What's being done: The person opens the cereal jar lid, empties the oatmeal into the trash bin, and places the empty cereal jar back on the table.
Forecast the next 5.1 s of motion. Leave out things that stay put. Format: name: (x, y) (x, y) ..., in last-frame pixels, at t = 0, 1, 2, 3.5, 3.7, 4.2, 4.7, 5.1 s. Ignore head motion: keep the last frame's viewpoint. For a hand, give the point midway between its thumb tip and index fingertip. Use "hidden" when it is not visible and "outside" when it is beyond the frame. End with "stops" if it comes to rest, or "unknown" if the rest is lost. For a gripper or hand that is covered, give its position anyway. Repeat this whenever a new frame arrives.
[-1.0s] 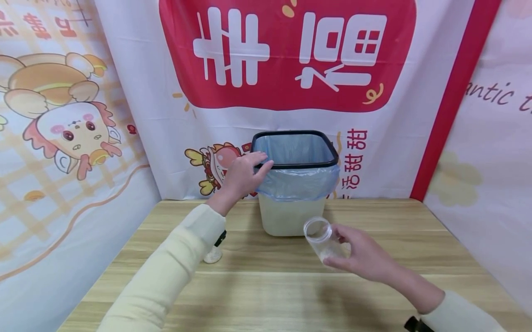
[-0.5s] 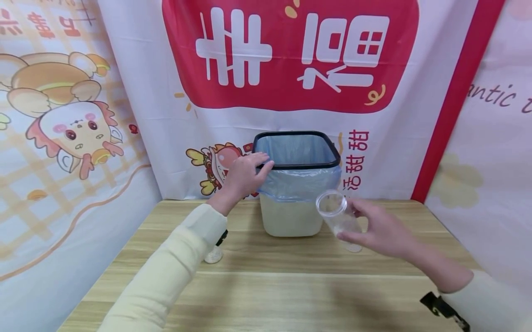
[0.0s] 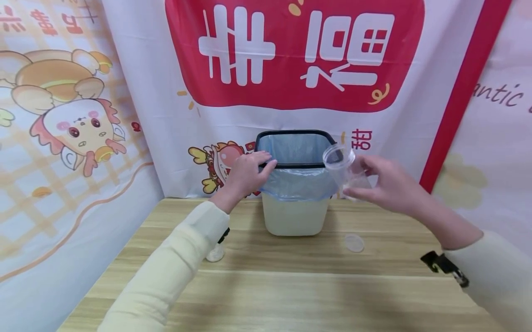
clear plastic jar without lid: (346, 170) (331, 114) (318, 140) (320, 141) (320, 139) (319, 137) (317, 134) (314, 129)
right hand: (340, 181) (329, 120) (321, 138) (318, 138) (318, 138) (313, 135) (310, 135) (309, 132)

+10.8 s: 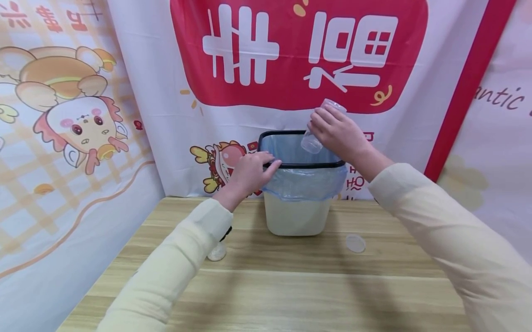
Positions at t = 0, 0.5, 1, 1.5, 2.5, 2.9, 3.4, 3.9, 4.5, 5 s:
clear plastic jar without lid: (322, 127) (326, 131) (333, 126) (348, 130) (361, 150) (363, 161) (363, 179) (359, 201) (353, 221) (348, 233)
right hand: (316, 127) (327, 129) (335, 131) (342, 137) (355, 153) (356, 164) (357, 181) (352, 203) (345, 222) (341, 234)

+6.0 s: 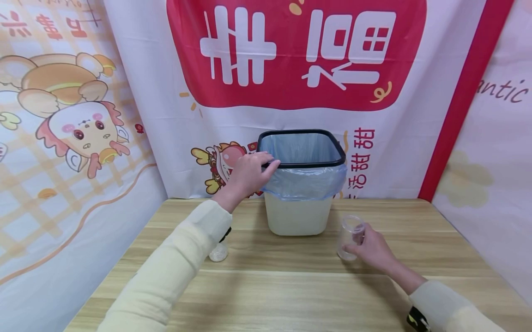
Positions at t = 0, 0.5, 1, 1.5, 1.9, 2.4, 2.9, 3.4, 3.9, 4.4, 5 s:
lidded clear jar of oatmeal: (217, 251) (217, 251) (217, 251) (217, 251) (217, 251) (217, 251) (217, 251) (217, 251) (215, 240) (216, 241) (225, 245)
left hand: (274, 162) (274, 162) (273, 160) (266, 155) (244, 162) (225, 184) (211, 207) (209, 226) (212, 237) (213, 238) (223, 241)
right hand: (344, 238) (346, 237) (346, 238) (346, 239) (348, 237) (354, 239) (356, 251) (343, 259) (330, 261) (320, 259) (314, 256)

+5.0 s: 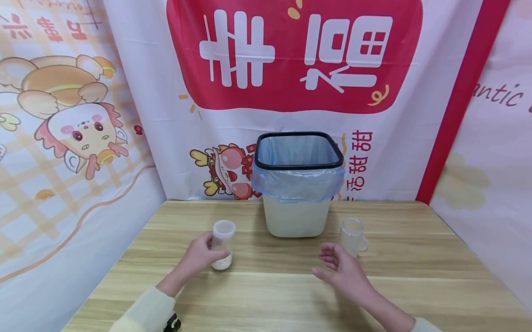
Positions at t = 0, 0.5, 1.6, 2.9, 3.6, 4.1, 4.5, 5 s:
lidded clear jar of oatmeal: (223, 245) (239, 251) (277, 259) (289, 262) (287, 275) (288, 266) stops
left hand: (222, 242) (238, 249) (274, 261) (286, 268) (286, 278) (284, 268) (287, 268) (288, 272)
right hand: (312, 257) (306, 251) (286, 252) (291, 253) (292, 260) (294, 251) (291, 255) (291, 256)

